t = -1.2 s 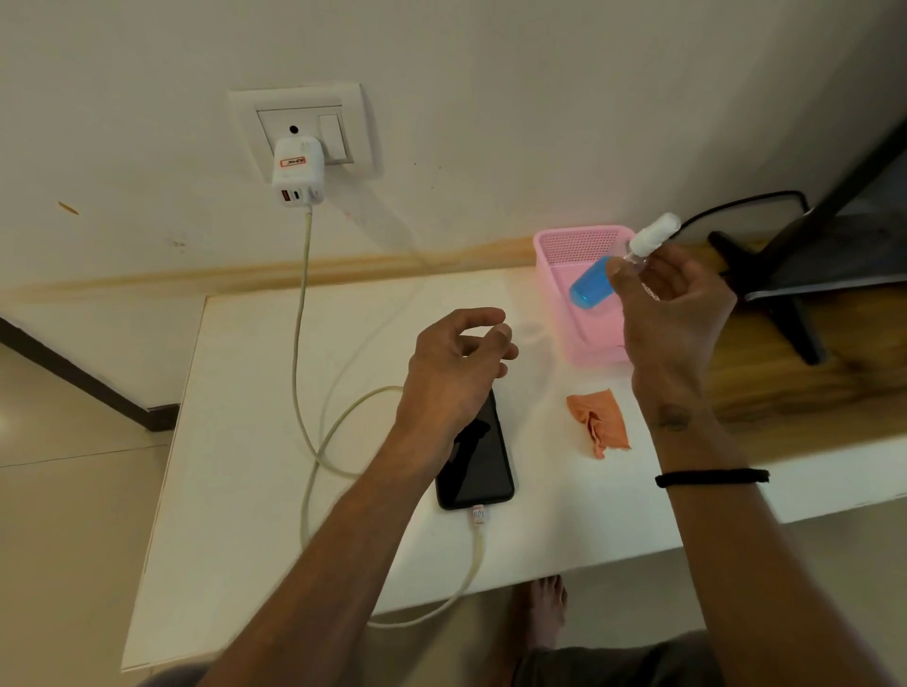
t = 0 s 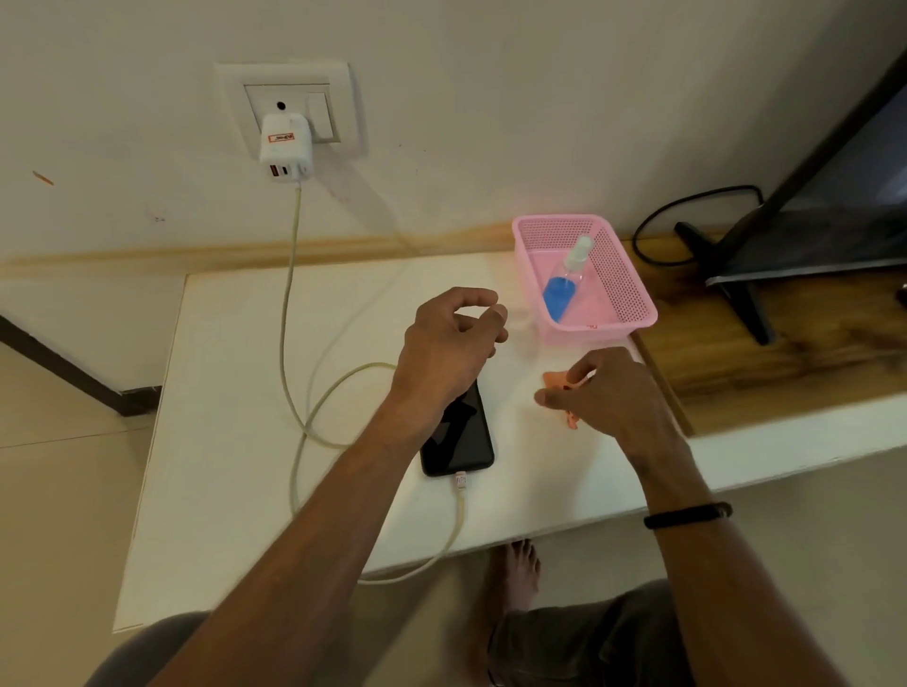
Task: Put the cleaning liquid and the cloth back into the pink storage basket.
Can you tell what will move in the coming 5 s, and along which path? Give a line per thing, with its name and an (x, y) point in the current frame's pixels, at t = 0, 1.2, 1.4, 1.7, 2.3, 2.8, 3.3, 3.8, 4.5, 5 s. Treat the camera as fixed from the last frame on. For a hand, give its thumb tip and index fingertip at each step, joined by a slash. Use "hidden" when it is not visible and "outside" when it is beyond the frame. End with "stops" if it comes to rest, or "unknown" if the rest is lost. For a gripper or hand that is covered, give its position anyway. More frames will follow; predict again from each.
small orange cloth: (563, 392) (515, 339) (519, 336) (498, 328) (485, 324) (530, 318) (639, 274) (578, 315) (571, 318) (558, 311)
left hand: (502, 302)/(501, 294) (487, 332)/(490, 320) (502, 342)/(501, 320) (488, 335)/(492, 319) (482, 295)/(490, 314) (496, 324)/(491, 309) (530, 321)/(523, 312) (520, 313)/(513, 306) (497, 298)/(493, 292) (447, 273)/(443, 259)
right hand: (537, 393)/(576, 389) (540, 328)/(542, 310) (546, 320)/(555, 304) (500, 342)/(505, 315) (497, 314)/(493, 309) (555, 319)/(561, 295) (636, 284)/(643, 283) (590, 317)/(608, 299) (594, 312)/(596, 330) (533, 263)/(532, 287)

